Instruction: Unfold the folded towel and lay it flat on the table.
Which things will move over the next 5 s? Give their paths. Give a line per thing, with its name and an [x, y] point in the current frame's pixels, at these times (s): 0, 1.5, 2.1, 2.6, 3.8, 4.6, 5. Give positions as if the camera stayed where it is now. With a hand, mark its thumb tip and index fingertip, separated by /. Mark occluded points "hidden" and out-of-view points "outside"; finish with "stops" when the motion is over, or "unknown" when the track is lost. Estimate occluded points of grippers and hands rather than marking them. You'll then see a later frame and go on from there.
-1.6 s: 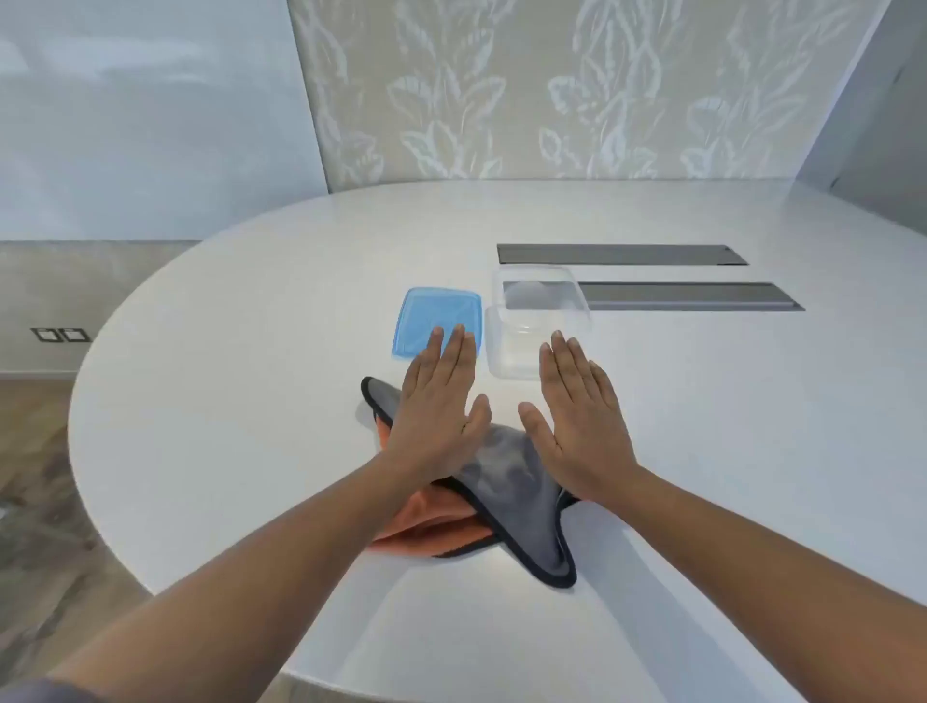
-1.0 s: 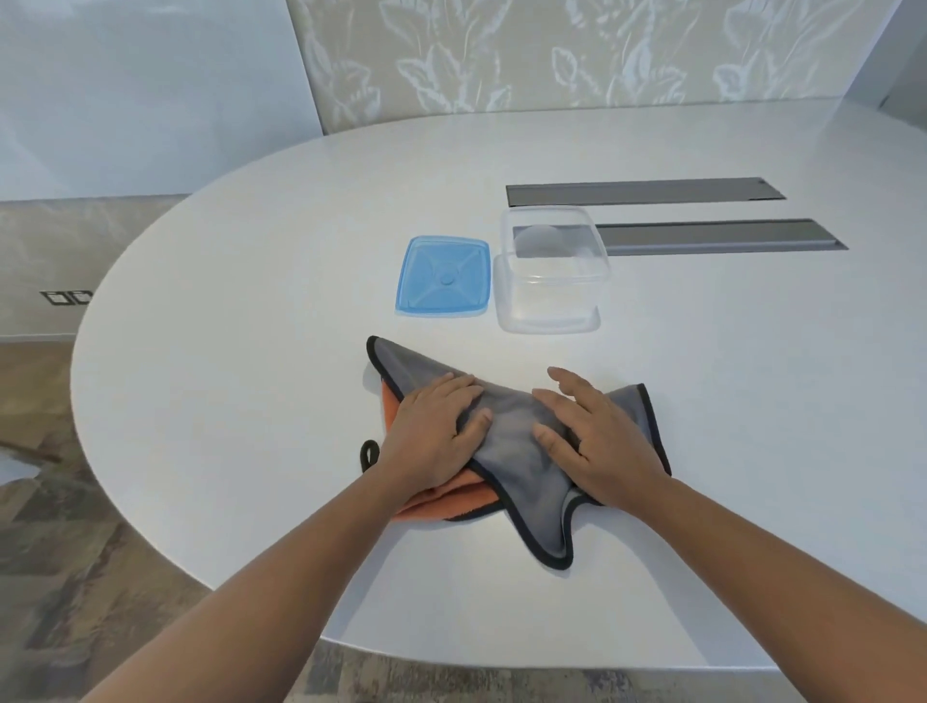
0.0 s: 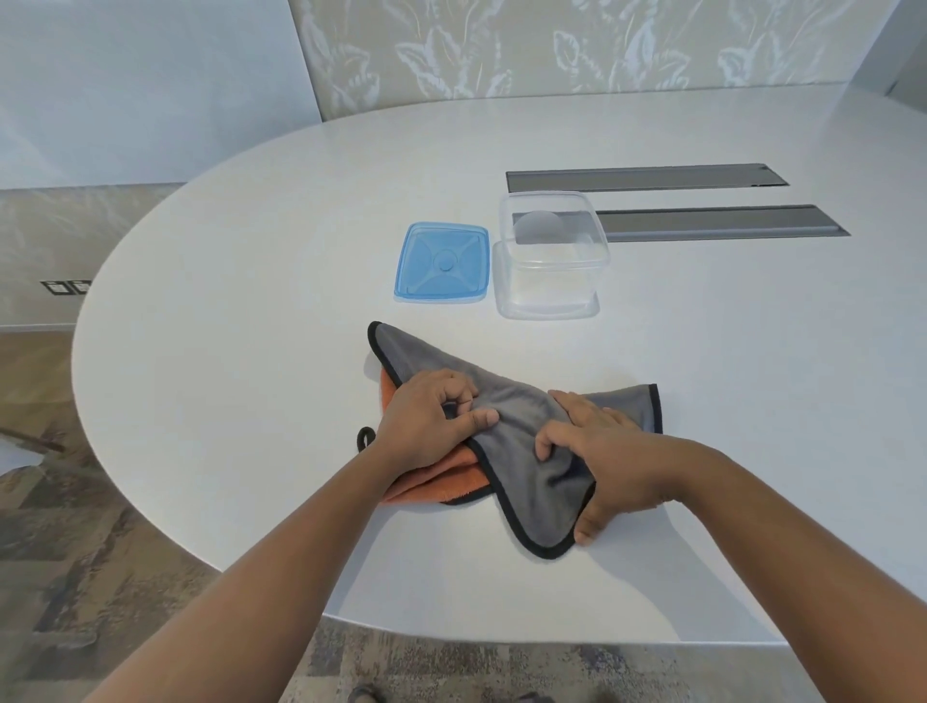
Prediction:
orange and gray towel with black trim: [511, 435] [510, 464] [515, 444] [514, 438] [517, 441] [527, 455] [514, 452]
left hand: [496, 411]/[456, 422] [477, 356]/[461, 334] [524, 413]/[506, 366] [508, 376]/[465, 341] [546, 484]/[530, 370] [532, 566]/[545, 399] [518, 418]/[494, 366]
right hand: [576, 542]/[546, 465] [577, 375]/[573, 388] [598, 369]/[602, 355] [598, 449]/[611, 340] [535, 423]/[557, 372] [540, 425]/[566, 369] [538, 420]/[569, 368]

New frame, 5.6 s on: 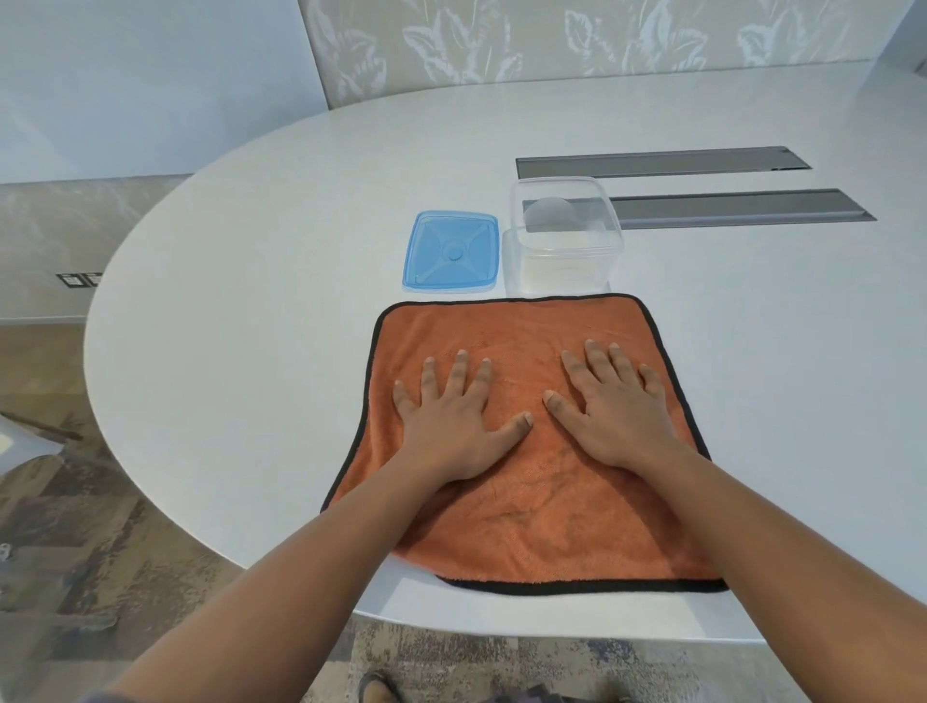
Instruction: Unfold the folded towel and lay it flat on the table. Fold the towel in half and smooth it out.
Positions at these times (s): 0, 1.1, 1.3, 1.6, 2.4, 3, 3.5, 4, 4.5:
left hand: [530, 412]/[485, 355] [429, 442]/[385, 448] [416, 527]/[414, 421] [387, 468]/[360, 466] [456, 412]/[419, 363] [523, 498]/[484, 398] [442, 320]/[419, 325] [402, 310]/[406, 292] [393, 291]/[400, 282]
right hand: [550, 391]/[568, 347] [502, 407]/[511, 364] [501, 406]/[512, 364] [501, 406]/[512, 364] [509, 402]/[523, 362] [528, 422]/[545, 366] [611, 338]/[613, 348] [633, 309]/[628, 291] [644, 293]/[632, 299]

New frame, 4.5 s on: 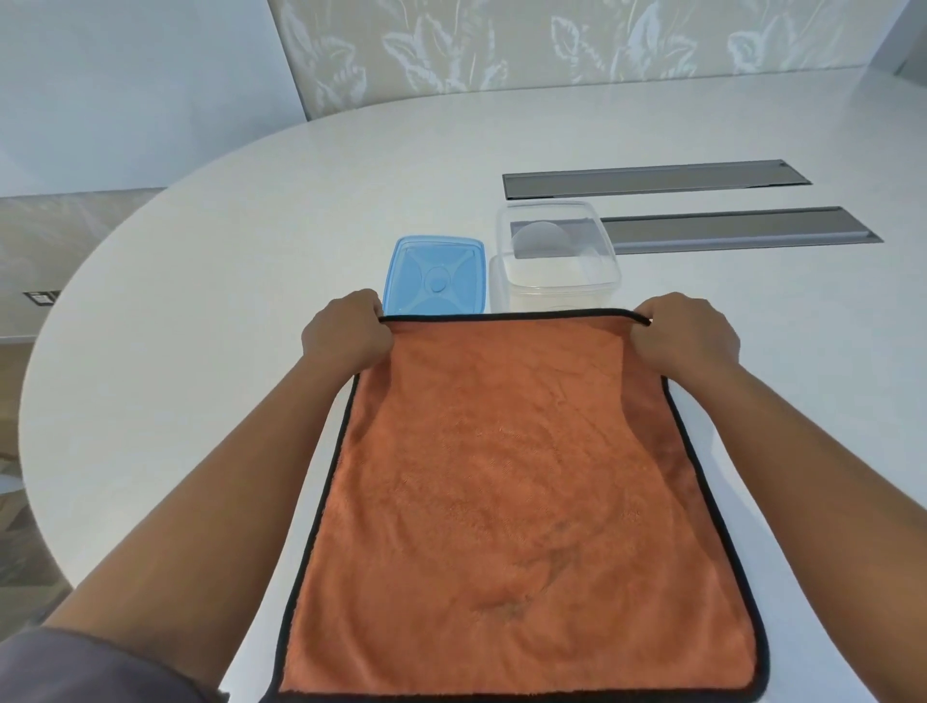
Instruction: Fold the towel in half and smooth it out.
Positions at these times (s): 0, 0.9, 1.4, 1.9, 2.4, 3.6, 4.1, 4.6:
orange and gray towel with black trim: [517, 500] [508, 443] [506, 457] [508, 467] stops
left hand: [366, 333]/[375, 322] [353, 333]/[344, 333] [358, 404]/[339, 361] [375, 447]/[378, 408] [373, 486]/[361, 413] [360, 534]/[340, 466] [510, 488]/[478, 412] [469, 468]/[422, 404]
right hand: [646, 333]/[632, 338] [660, 330]/[660, 313] [651, 409]/[679, 362] [656, 423]/[673, 388] [647, 451]/[656, 420] [620, 505]/[667, 414] [588, 450]/[604, 399] [575, 441]/[613, 389]

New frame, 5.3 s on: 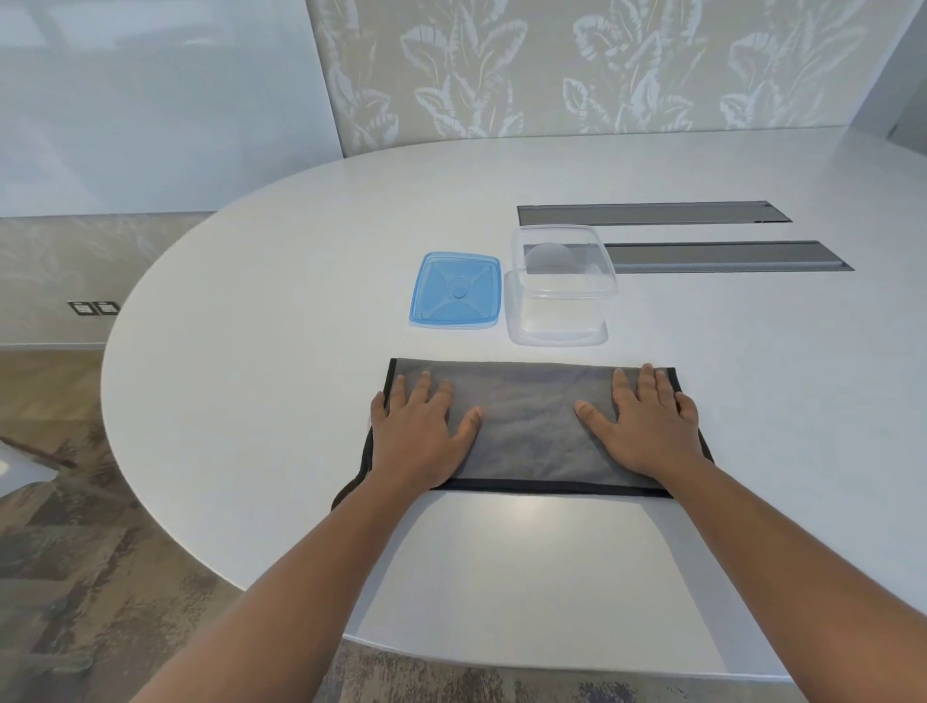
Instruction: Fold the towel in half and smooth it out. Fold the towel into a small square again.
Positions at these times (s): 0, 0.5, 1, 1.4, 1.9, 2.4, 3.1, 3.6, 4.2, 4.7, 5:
left hand: [478, 409]/[446, 381] [436, 407]/[421, 387] [403, 427]/[366, 431] [391, 444]/[362, 447] [369, 452]/[362, 438] [376, 453]/[347, 409] [478, 402]/[469, 378] [496, 421]/[466, 368] [410, 398]/[375, 392] [405, 399]/[387, 406] [405, 384]/[384, 352]
right hand: [583, 401]/[621, 368] [560, 397]/[587, 356] [526, 416]/[550, 376] [524, 416]/[549, 376] [522, 415]/[548, 373] [511, 424]/[533, 383] [512, 422]/[529, 378] [503, 408]/[524, 369] [486, 379]/[508, 339] [507, 375]/[503, 352] [537, 353]/[526, 348]

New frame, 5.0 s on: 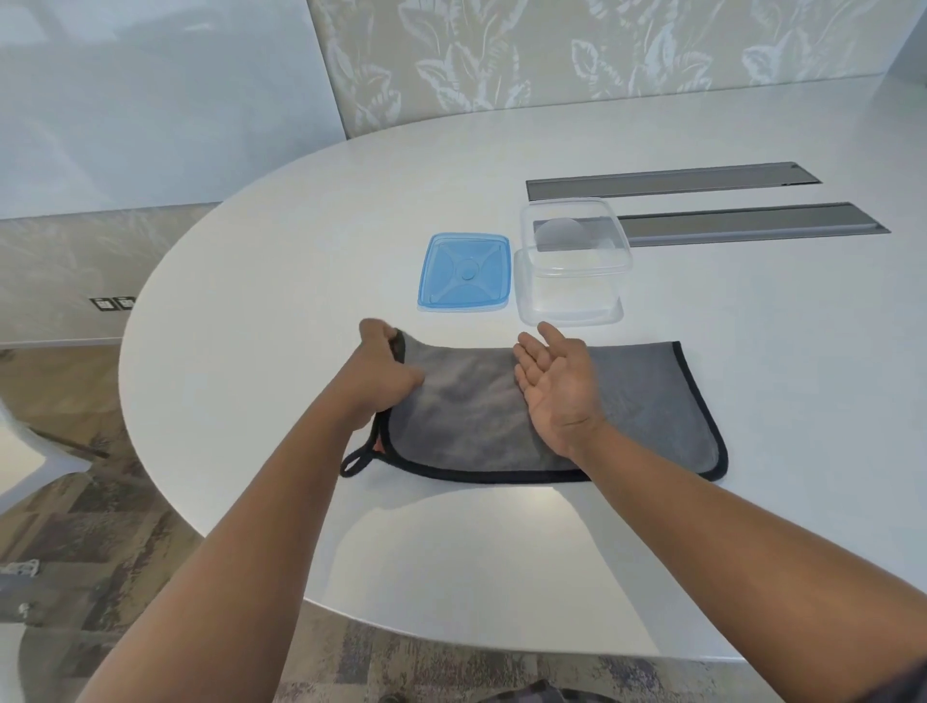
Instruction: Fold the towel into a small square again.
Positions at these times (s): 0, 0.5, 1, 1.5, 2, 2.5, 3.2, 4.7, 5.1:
orange and gray towel with black trim: [542, 412] [582, 396] [614, 386] [618, 402] [620, 404] [628, 408] [631, 414] [603, 409] [545, 407]
left hand: [414, 372]/[391, 339] [567, 314]/[521, 249] [581, 453]/[573, 370] [555, 449]/[583, 395] [560, 452]/[585, 400] [574, 457]/[591, 408] [596, 472]/[610, 413] [593, 387]/[574, 351] [521, 390]/[510, 361]
right hand: [548, 335]/[537, 330] [563, 296]/[530, 314] [617, 342]/[607, 332] [679, 370]/[655, 344] [692, 377]/[681, 321] [702, 384]/[696, 319] [718, 401]/[682, 327] [607, 379]/[627, 343] [542, 377]/[565, 340]

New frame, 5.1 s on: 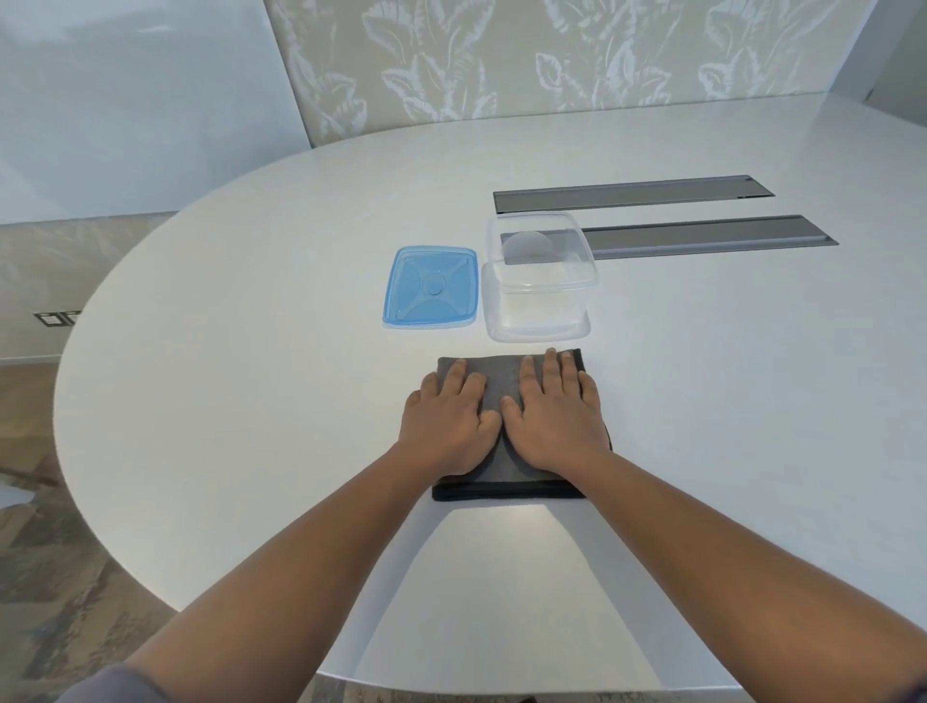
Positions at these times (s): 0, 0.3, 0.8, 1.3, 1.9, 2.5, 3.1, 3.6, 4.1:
orange and gray towel with black trim: [514, 425] [514, 421] [514, 421] [517, 420] [515, 421] [519, 416] [538, 418] stops
left hand: [489, 408]/[478, 377] [501, 403]/[468, 357] [479, 416]/[450, 370] [469, 409]/[440, 375] [464, 393]/[450, 380] [516, 376]/[507, 344] [577, 412]/[554, 354] [569, 403]/[558, 356] [561, 426]/[545, 358]
right hand: [510, 394]/[533, 354] [510, 392]/[552, 349] [539, 386]/[569, 353] [498, 391]/[505, 340] [507, 387]/[510, 342] [517, 365]/[495, 374] [561, 392]/[544, 367] [571, 390]/[568, 355] [525, 409]/[533, 377]

